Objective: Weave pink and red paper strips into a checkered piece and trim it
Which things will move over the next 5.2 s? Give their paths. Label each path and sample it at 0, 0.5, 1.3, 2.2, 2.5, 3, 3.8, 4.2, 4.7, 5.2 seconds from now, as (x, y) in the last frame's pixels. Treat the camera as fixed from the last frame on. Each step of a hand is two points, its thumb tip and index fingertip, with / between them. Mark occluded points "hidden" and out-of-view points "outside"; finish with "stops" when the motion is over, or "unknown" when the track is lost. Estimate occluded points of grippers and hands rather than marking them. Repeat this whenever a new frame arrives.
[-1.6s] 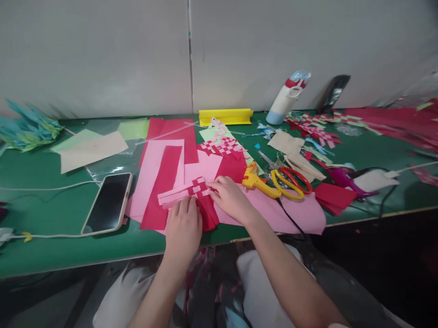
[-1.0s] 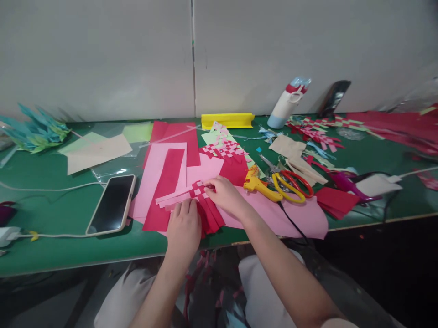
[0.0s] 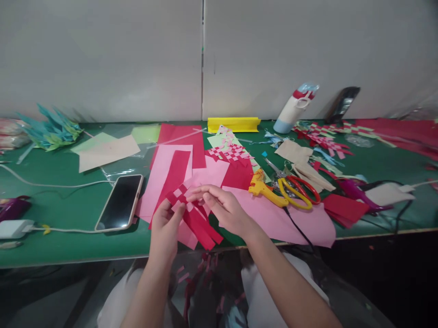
pink and red woven paper strips: (186, 206) (197, 207) (203, 213) (211, 204) (210, 203) (208, 209) (206, 203) (204, 203) stops
left hand: (186, 202)/(184, 193) (195, 206)/(193, 203) (204, 217)/(199, 206) (200, 215)/(199, 228) (200, 217)/(198, 231) (202, 216)/(201, 223) (197, 211)/(197, 214) (196, 210)/(192, 212) stops
right hand: (204, 194)/(191, 193) (216, 184)/(212, 178) (201, 197)/(200, 198) (209, 190)/(206, 183) (211, 188)/(207, 181) (204, 200)/(200, 187) (212, 186)/(210, 177) (212, 198)/(216, 202) (213, 196)/(223, 204) (210, 209)/(214, 213)

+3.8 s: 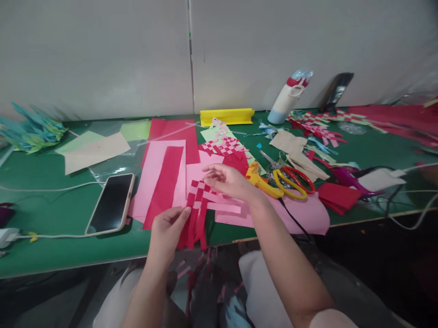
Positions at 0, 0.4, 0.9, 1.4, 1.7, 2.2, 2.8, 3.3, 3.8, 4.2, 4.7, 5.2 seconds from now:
pink and red woven paper strips: (200, 200) (198, 199) (197, 199) (196, 200) (196, 199) (194, 199) (192, 222) (193, 241) (194, 243) (192, 247) (192, 248) (192, 250)
left hand: (191, 208)/(191, 211) (190, 207)/(187, 210) (189, 207)/(187, 209) (188, 207)/(186, 209) (189, 207)/(187, 208) (195, 210)/(191, 206) (202, 243)/(188, 231) (206, 254)/(212, 256) (202, 252)/(211, 250) (196, 246)/(209, 248) (195, 245)/(207, 247) (197, 248)/(206, 246)
right hand: (205, 182)/(203, 173) (206, 194)/(210, 198) (207, 192)/(217, 199) (204, 205)/(209, 209) (206, 200)/(216, 209) (206, 197)/(217, 206) (206, 215)/(218, 221) (207, 230)/(212, 234) (208, 232)/(216, 232) (187, 230)/(186, 226) (188, 232)/(184, 231) (189, 233)/(186, 234)

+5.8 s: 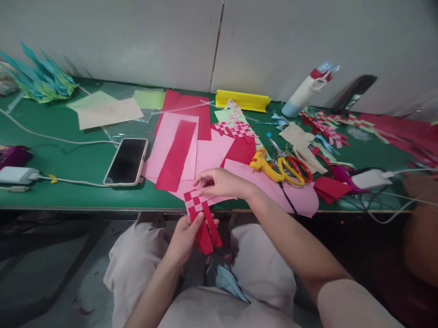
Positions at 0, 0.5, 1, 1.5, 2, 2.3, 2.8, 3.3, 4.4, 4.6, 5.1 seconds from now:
right hand: (200, 193)/(194, 189) (200, 192)/(193, 185) (196, 190)/(193, 184) (200, 184)/(197, 184) (202, 191)/(203, 192) (207, 196)/(198, 189) (207, 195)/(198, 189) (201, 192)/(203, 195) (203, 193)/(217, 190) (202, 192)/(215, 190) (206, 206)/(219, 188)

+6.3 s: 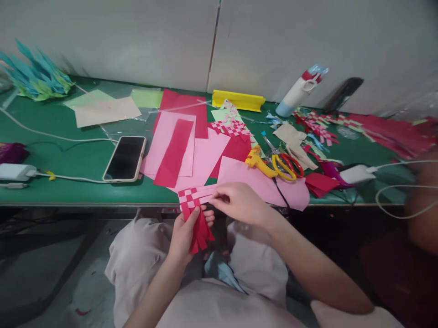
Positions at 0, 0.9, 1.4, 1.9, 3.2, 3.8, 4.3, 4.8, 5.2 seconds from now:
pink and red woven paper strips: (193, 204) (198, 229) (200, 229) (200, 229) (200, 223) (201, 223) (203, 223) (209, 228) (211, 229)
left hand: (202, 206)/(204, 207) (205, 235)/(208, 233) (206, 237)/(209, 234) (208, 238)/(209, 238) (207, 233)/(208, 233) (207, 237)/(209, 239) (201, 237)/(202, 239) (202, 233)/(198, 227) (207, 232)/(202, 225)
right hand: (213, 200)/(217, 205) (208, 227)/(209, 235) (208, 227)/(212, 237) (209, 226)/(212, 234) (214, 222)/(215, 236) (209, 226)/(209, 230) (210, 224)/(210, 221) (212, 219)/(210, 216) (210, 221)/(208, 216)

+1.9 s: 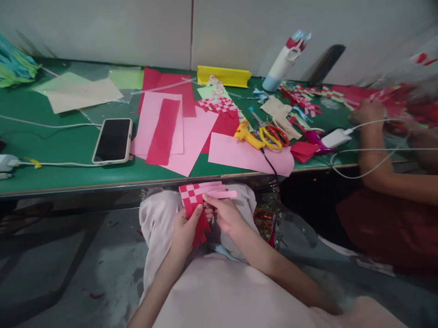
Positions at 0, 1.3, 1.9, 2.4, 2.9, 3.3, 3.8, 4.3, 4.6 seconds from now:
pink and red woven paper strips: (195, 199) (194, 189) (195, 189) (197, 188) (202, 191) (203, 190) (209, 195) (209, 191) (215, 195)
left hand: (203, 204)/(205, 206) (201, 198)/(203, 199) (201, 200)/(203, 203) (196, 199)/(197, 203) (196, 195)/(192, 193) (200, 192)/(196, 190) (204, 193)/(201, 192) (203, 195)/(199, 188) (197, 204)/(194, 194)
right hand: (203, 195)/(207, 202) (206, 184)/(209, 199) (202, 189)/(203, 194) (203, 186)/(202, 186) (204, 180)/(202, 180) (201, 180)/(200, 180) (202, 176)/(203, 177) (209, 183)/(208, 178) (226, 210)/(227, 203)

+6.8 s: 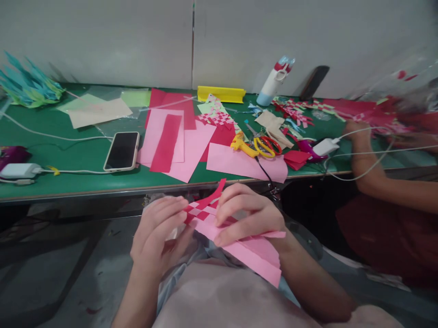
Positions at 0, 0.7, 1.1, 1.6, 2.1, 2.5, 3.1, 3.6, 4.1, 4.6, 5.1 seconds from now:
pink and red woven paper strips: (208, 216) (215, 210) (211, 207) (209, 205) (210, 206) (210, 206) (208, 207) (210, 202) stops
left hand: (190, 222)/(193, 216) (209, 210)/(212, 210) (201, 202)/(207, 202) (197, 204)/(202, 200) (196, 203)/(200, 199) (195, 204)/(199, 199) (201, 198)/(200, 203) (200, 200)/(194, 191) (196, 201)/(194, 193) (197, 203)/(191, 191) (195, 203)/(191, 195)
right hand: (237, 241)/(217, 247) (205, 196)/(213, 197) (202, 198)/(201, 200) (202, 201)/(200, 206) (203, 202)/(198, 203) (207, 198)/(203, 203) (212, 189)/(218, 201) (214, 184)/(219, 192) (210, 185)/(213, 184) (210, 183)/(213, 179) (211, 183)/(213, 180)

